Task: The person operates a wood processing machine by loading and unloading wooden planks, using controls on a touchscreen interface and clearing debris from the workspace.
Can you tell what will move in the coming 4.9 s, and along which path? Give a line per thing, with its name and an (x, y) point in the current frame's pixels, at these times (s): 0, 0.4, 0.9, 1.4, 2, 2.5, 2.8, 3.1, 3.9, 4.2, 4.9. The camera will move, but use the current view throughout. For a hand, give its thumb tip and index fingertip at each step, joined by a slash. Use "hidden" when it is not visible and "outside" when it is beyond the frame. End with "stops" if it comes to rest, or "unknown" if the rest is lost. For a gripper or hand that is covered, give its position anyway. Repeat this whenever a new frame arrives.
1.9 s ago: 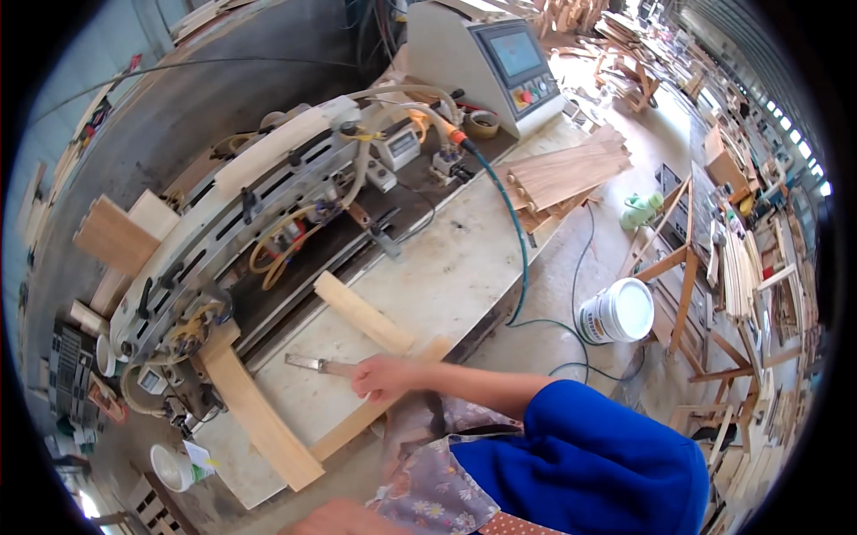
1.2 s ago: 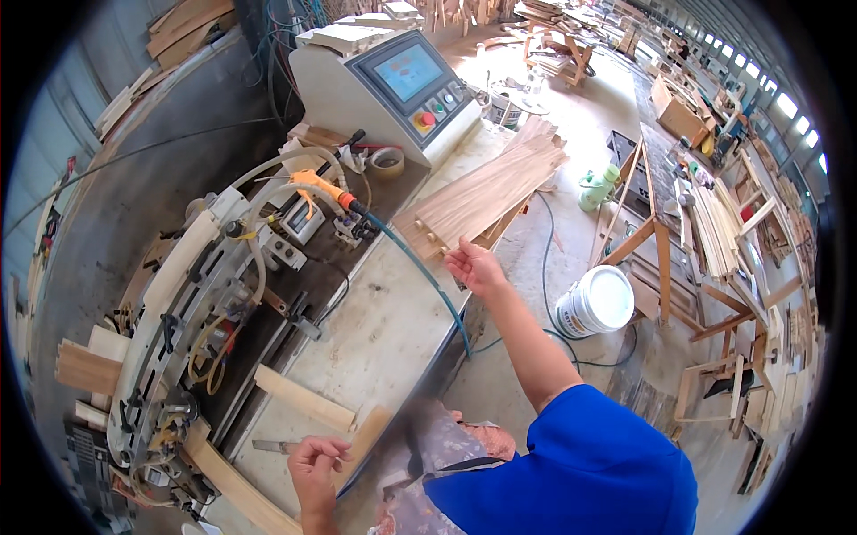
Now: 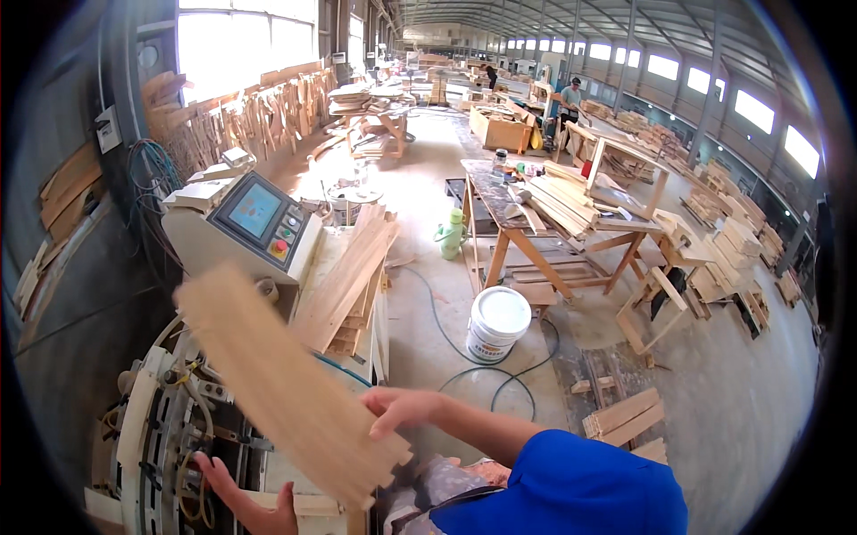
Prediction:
pale plank with both ends dovetailed: (295, 385) (181, 516) (157, 523) (156, 484) (111, 424) (43, 336) (68, 374) (68, 383) (94, 383) stops
left hand: (283, 478)/(215, 457) (239, 522)/(228, 516) (175, 522)/(179, 507) (172, 459)/(175, 451) (146, 428)/(151, 424) (37, 350)/(34, 345) (75, 394)/(73, 393) (73, 397)/(73, 397) (102, 393)/(104, 396) stops
right hand: (374, 438)/(339, 426) (303, 420)/(309, 473) (276, 502)/(279, 512) (238, 461)/(231, 464) (195, 428)/(192, 438) (66, 343)/(63, 337) (98, 385)/(97, 382) (95, 388)/(98, 388) (128, 391)/(130, 384) (130, 391)/(131, 385) (110, 388)/(106, 384)

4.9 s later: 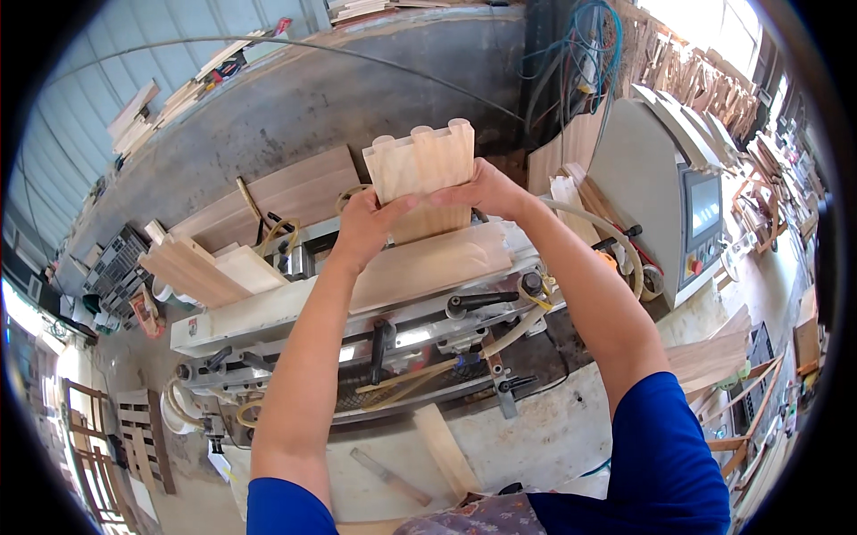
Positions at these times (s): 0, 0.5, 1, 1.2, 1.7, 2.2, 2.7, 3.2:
short thin wooden board: (431, 265) (422, 276) (266, 203) (341, 227) (372, 234) (367, 242) (382, 243) (373, 246)
left hand: (413, 200)/(408, 193) (370, 303)/(348, 278) (249, 185)/(240, 165) (331, 218)/(330, 201) (381, 252)/(389, 237) (379, 248)/(373, 239) (380, 242)/(384, 233) (381, 245)/(372, 237)
right hand: (434, 200)/(429, 185) (436, 203)/(430, 182) (438, 200)/(435, 190) (433, 202)/(430, 189) (434, 203)/(429, 191) (612, 277)/(596, 267) (617, 352)/(608, 355) (613, 369)/(604, 373)

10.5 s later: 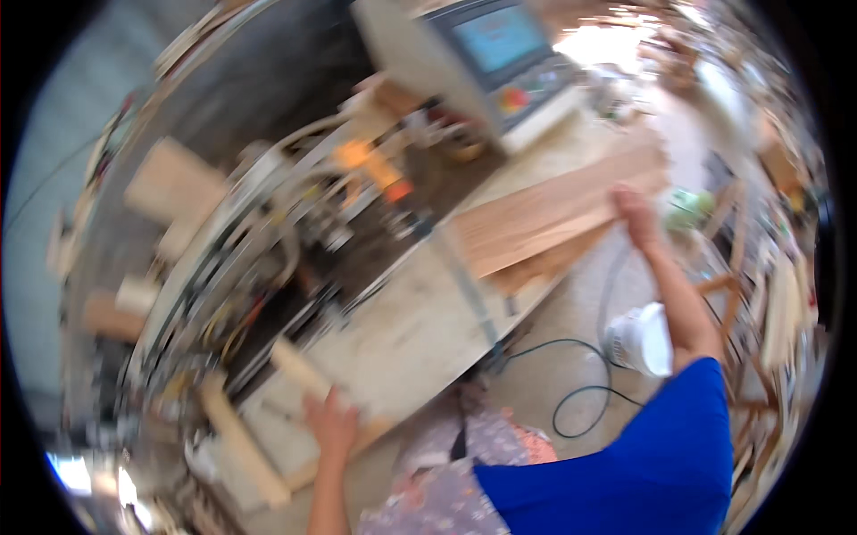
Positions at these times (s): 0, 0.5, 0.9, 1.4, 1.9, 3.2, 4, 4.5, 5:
tan plank with a square end: (556, 207) (552, 197) (604, 182) (489, 332) (412, 388) (361, 352) (349, 350) (354, 350) (358, 346)
narrow wooden strip: (303, 372) (278, 403) (275, 404) (273, 413) stops
wooden-handled knife: (284, 412) (289, 445) (277, 416) stops
left hand: (357, 411)/(332, 388) (326, 422)/(298, 405) (341, 414)/(311, 397) (373, 421)/(325, 389) (349, 422)/(315, 392) (331, 336)/(306, 301) (326, 334)/(303, 300) (330, 335)/(308, 302) (338, 352)/(318, 325)
right hand: (623, 202)/(617, 190) (630, 184)/(620, 169) (685, 161)/(680, 152) (653, 371)/(648, 365) (446, 394)/(450, 391) (370, 349)/(387, 351) (337, 366)/(366, 338) (337, 387)/(351, 342) (338, 379)/(352, 335)

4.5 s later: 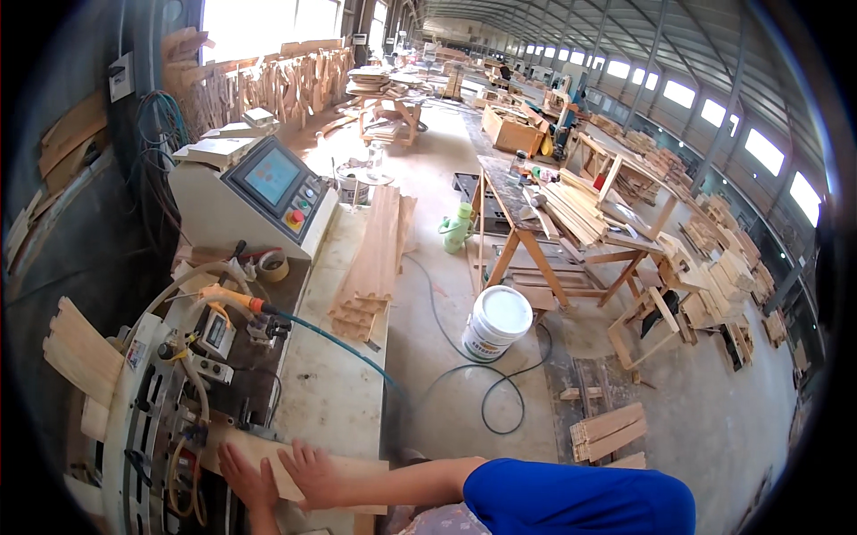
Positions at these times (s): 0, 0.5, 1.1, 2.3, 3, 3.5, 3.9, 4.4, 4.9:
narrow wooden strip: outside outside outside hidden hidden hidden (222, 486) stops
left hand: (265, 464)/(228, 444) (281, 471)/(250, 458) (334, 524)/(277, 523) (275, 487)/(248, 481) (288, 463)/(268, 456) (273, 499)/(259, 491) (267, 489)/(265, 488) (263, 492)/(274, 493) (261, 433)/(266, 441)
right hand: (305, 500)/(284, 449) (300, 492)/(281, 444) (305, 495)/(288, 440) (299, 509)/(277, 452) (262, 450)/(268, 430) (255, 378)/(262, 396) (262, 352)/(266, 359) (267, 338)/(265, 358) (344, 377)/(342, 388)

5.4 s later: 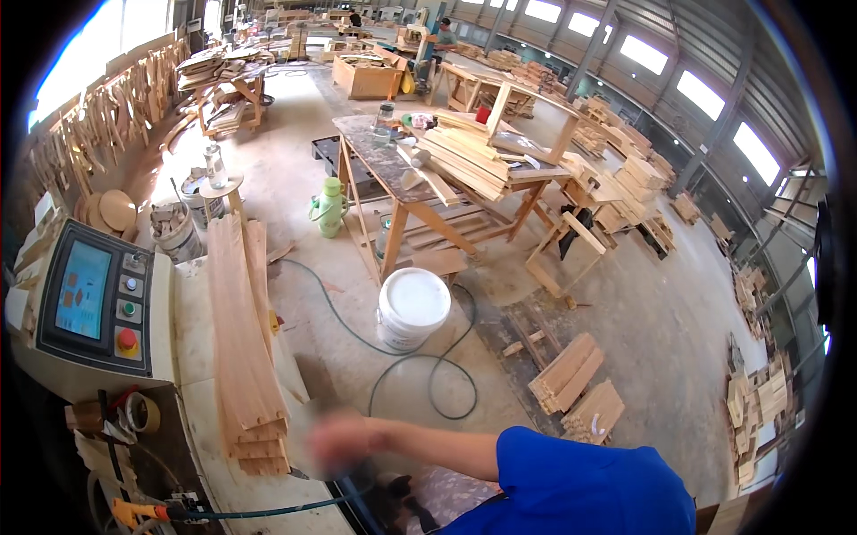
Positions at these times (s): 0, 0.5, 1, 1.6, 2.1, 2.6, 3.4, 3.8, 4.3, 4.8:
right hand: (315, 444)/(309, 451) (276, 371)/(265, 374) (257, 340)/(242, 335) (218, 306)/(221, 286) (146, 338)/(135, 296) (146, 330)/(141, 308) (305, 532)/(271, 523) (285, 516)/(258, 501) (270, 510)/(246, 488) (267, 507)/(244, 486)

